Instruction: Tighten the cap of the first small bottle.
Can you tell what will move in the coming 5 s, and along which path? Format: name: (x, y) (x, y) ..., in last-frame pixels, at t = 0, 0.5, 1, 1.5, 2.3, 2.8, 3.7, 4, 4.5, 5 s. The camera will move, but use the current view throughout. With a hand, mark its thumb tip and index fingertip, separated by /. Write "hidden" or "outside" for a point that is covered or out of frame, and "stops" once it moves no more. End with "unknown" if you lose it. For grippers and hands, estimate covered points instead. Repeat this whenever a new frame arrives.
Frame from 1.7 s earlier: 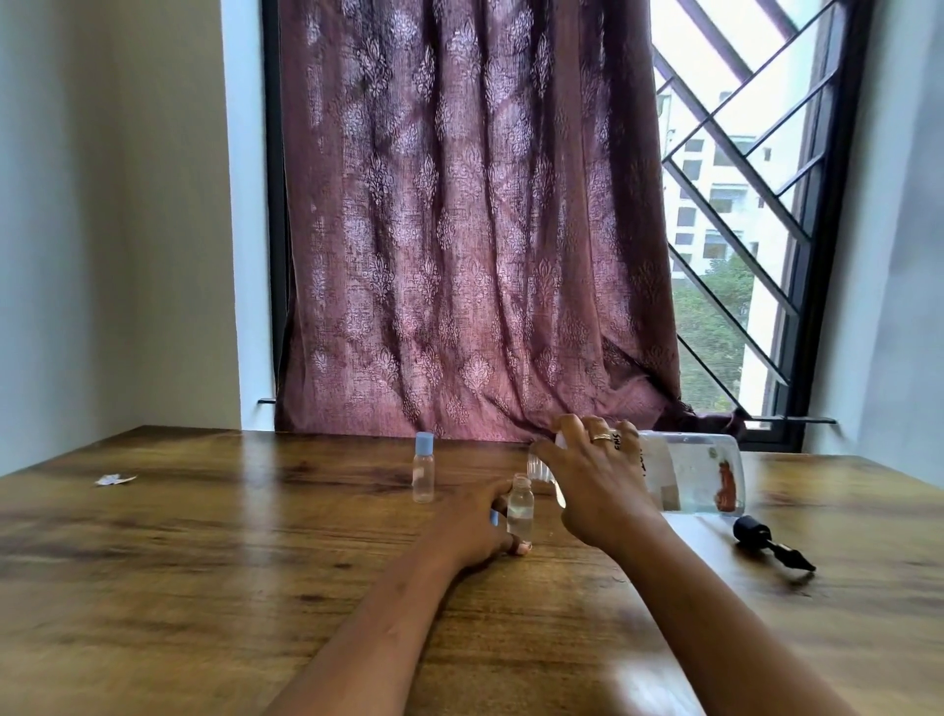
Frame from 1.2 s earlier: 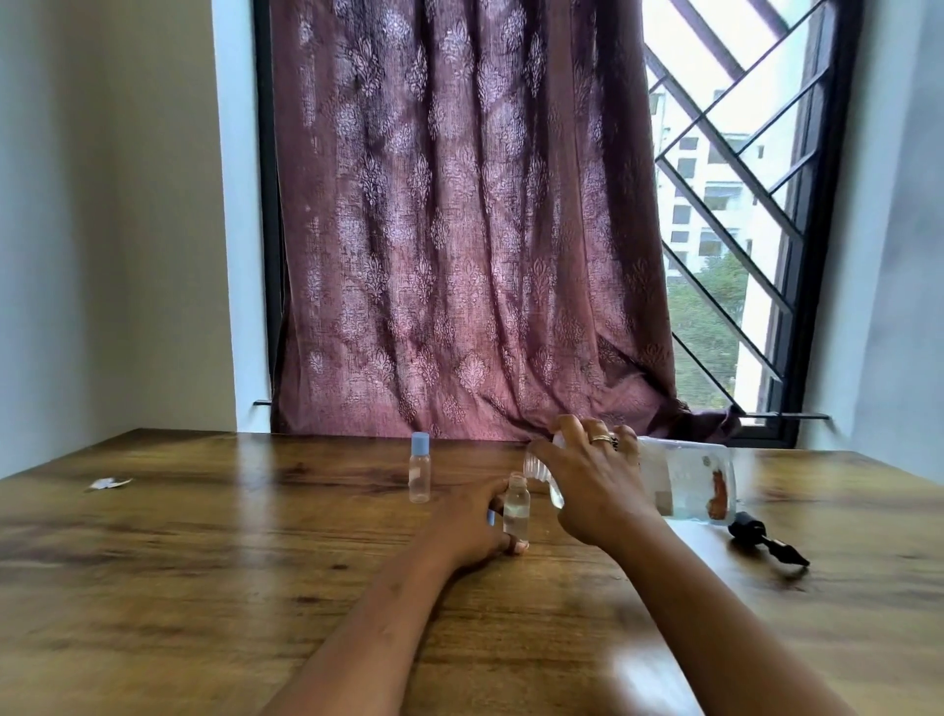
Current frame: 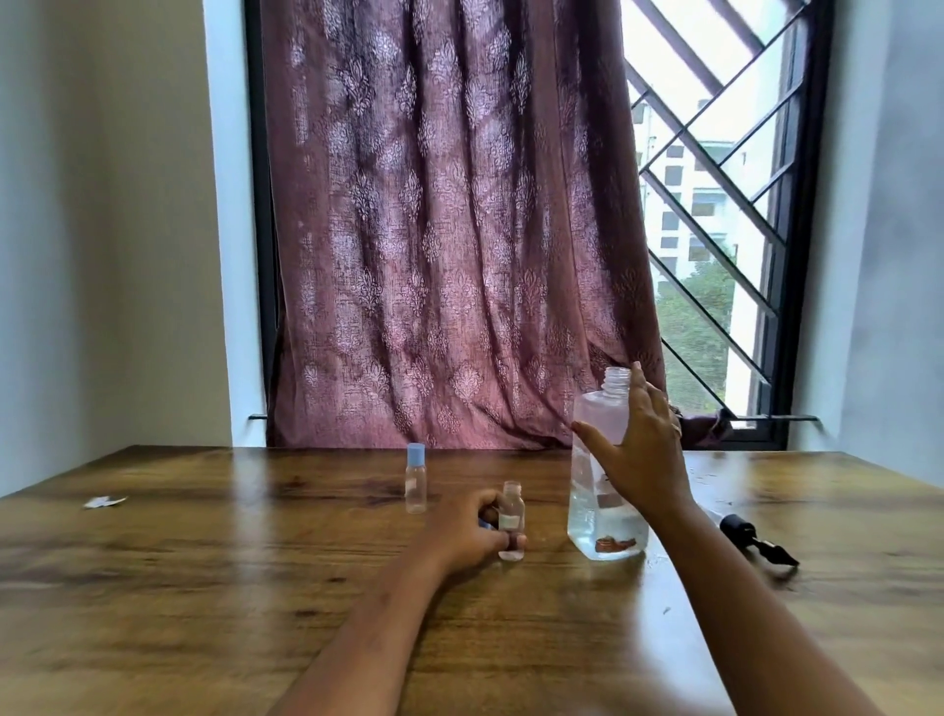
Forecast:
small clear bottle: (510, 521) (497, 514) (451, 484) (465, 502) (505, 523) stops
small blue cap: (484, 526) (484, 526) (484, 526) (506, 512) (505, 476) (507, 482) stops
left hand: (527, 542)/(518, 513) (509, 535)/(499, 498) (466, 498)/(451, 474) (483, 517)/(462, 493) (517, 542)/(511, 510) (512, 540)/(515, 504) (512, 540)/(512, 517) stops
right hand: (573, 425)/(637, 364) (546, 440)/(557, 378) (482, 534)/(468, 494) (497, 529)/(494, 505) (507, 461)/(507, 480) (513, 466)/(495, 467) (487, 501)/(494, 467) (493, 508)/(500, 456) (494, 509)/(493, 444) (493, 509)/(492, 463)

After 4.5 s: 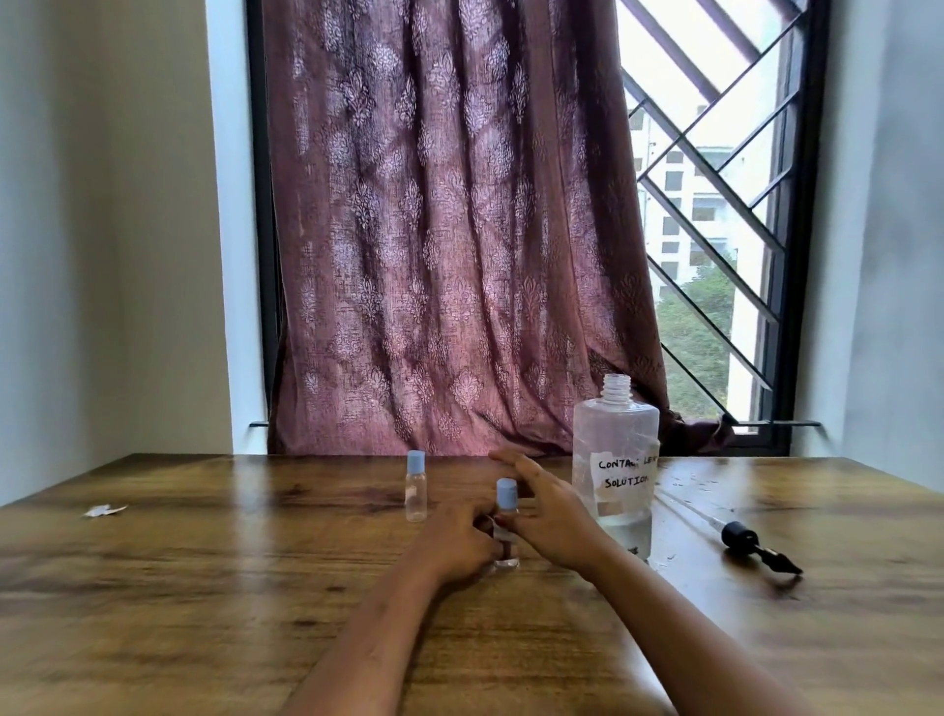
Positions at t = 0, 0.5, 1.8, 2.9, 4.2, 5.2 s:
left hand: (509, 547)/(510, 530) (514, 546)/(512, 530) (521, 547)/(510, 528) (515, 548)/(516, 527) (515, 542)/(505, 533) (523, 533)/(504, 526)
right hand: (494, 518)/(492, 452) (493, 517)/(492, 470) (497, 516)/(500, 476) (487, 506)/(519, 501) (499, 490)/(508, 486) (495, 485)/(501, 479)

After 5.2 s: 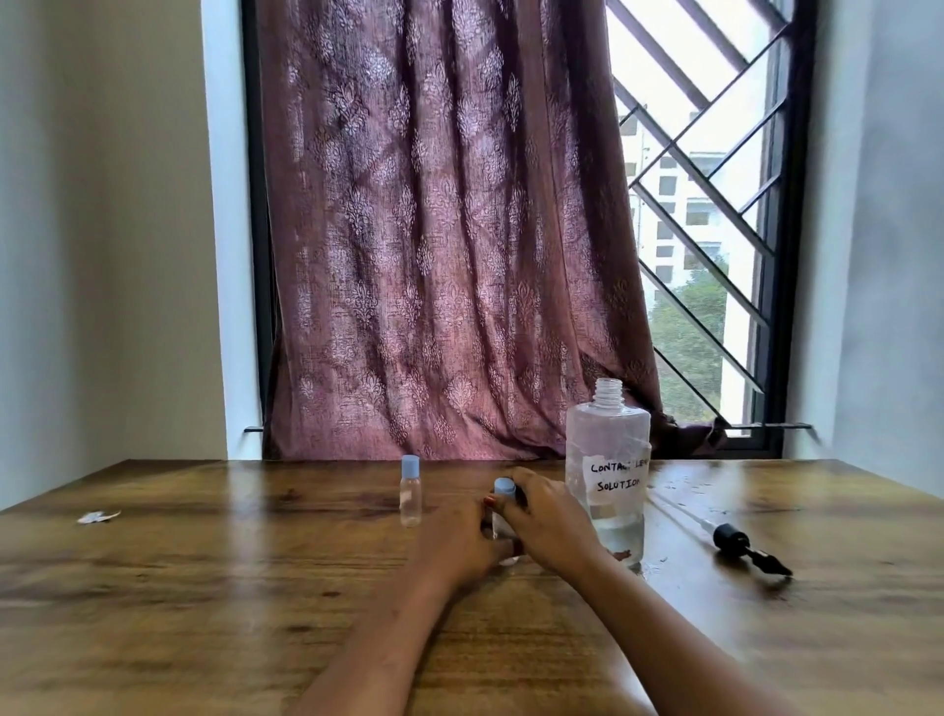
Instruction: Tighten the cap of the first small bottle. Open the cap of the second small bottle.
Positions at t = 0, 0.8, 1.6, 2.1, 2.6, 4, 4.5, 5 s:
small clear bottle: (503, 530) (462, 524) (479, 492) stops
small blue cap: (503, 489) (462, 488) (481, 463) stops
small clear bottle: (410, 500) (410, 500) (399, 485) (397, 489) (430, 507) (479, 530) (475, 526) (480, 536)
small blue cap: (410, 466) (410, 466) (400, 465) (397, 465) (427, 469) (481, 489) (492, 474) (488, 501)
left hand: (516, 537)/(498, 530) (491, 531)/(463, 522) (435, 511)/(434, 488) (393, 482)/(376, 480) (436, 501)/(425, 494) (485, 545)/(484, 528) (458, 546)/(480, 529) (493, 557)/(478, 539)
right hand: (488, 489)/(494, 483) (505, 491)/(504, 476) (468, 495)/(485, 472) (406, 468)/(414, 422) (431, 480)/(430, 476) (472, 489)/(473, 492) (477, 478)/(478, 474) (481, 503)/(480, 507)

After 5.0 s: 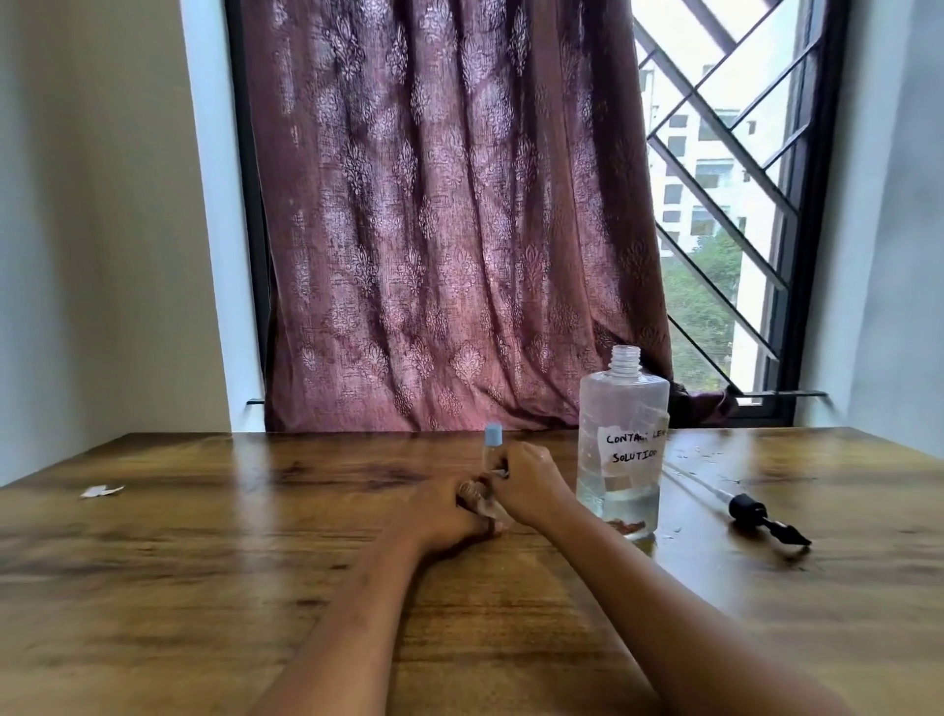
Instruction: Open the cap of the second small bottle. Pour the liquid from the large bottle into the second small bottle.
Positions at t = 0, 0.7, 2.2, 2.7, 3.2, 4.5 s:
large clear labeled bottle: (621, 446) (621, 446) (650, 445) (615, 448) (611, 468) (607, 475)
small blue cap: (499, 472) (512, 493) stops
left hand: (504, 529)/(488, 510) (500, 525)/(494, 509) (513, 524)/(502, 510) (510, 520)/(502, 463) (505, 522)/(506, 486) (502, 512)/(493, 450)
right hand: (491, 474)/(490, 478) (512, 488)/(507, 478) (612, 383)/(666, 356) (543, 432)/(560, 371) (520, 452)/(515, 413) (528, 502)/(501, 447)

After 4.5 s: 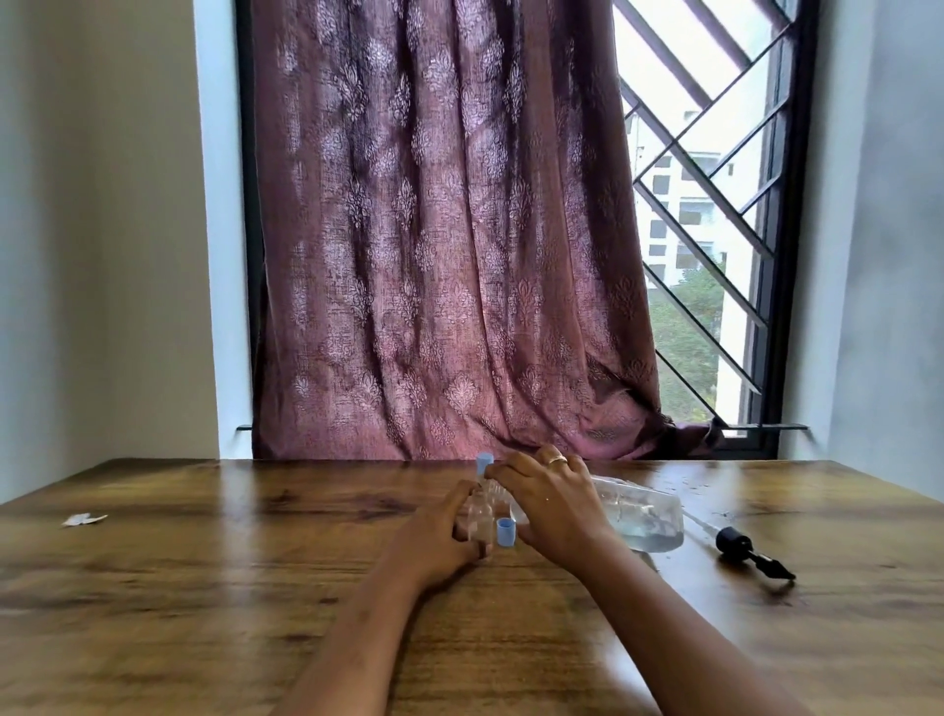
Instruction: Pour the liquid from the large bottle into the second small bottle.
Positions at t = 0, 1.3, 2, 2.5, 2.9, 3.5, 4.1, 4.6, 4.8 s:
right hand: (519, 535)/(493, 479) (515, 520)/(494, 472) (518, 514)/(492, 472) (521, 515)/(494, 471) (529, 518)/(498, 469) (526, 519)/(499, 474) (536, 517)/(502, 475) stops

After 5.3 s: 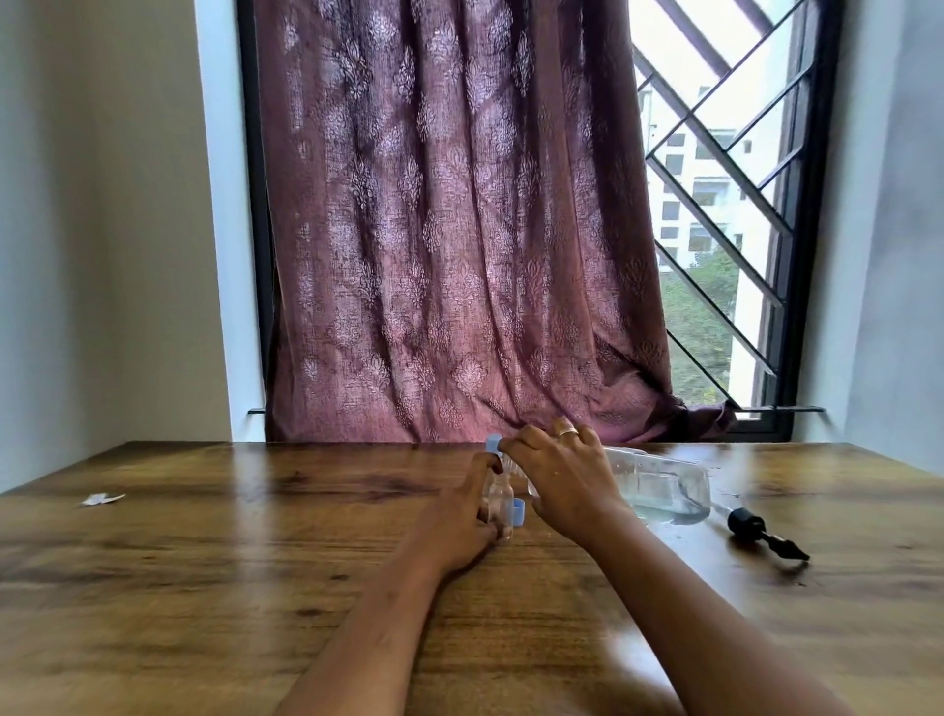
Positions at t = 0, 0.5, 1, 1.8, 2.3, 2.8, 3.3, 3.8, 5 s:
large clear labeled bottle: (615, 481) (617, 483) (618, 483) (618, 493) (620, 483) (621, 476) (621, 470) (620, 466) (619, 460)
right hand: (540, 502)/(510, 456) (545, 506)/(513, 458) (533, 482)/(504, 442) (523, 480)/(502, 439) (535, 478)/(503, 441) (538, 471)/(499, 435) (540, 474)/(500, 446) (544, 476)/(502, 450) (548, 493)/(510, 464)

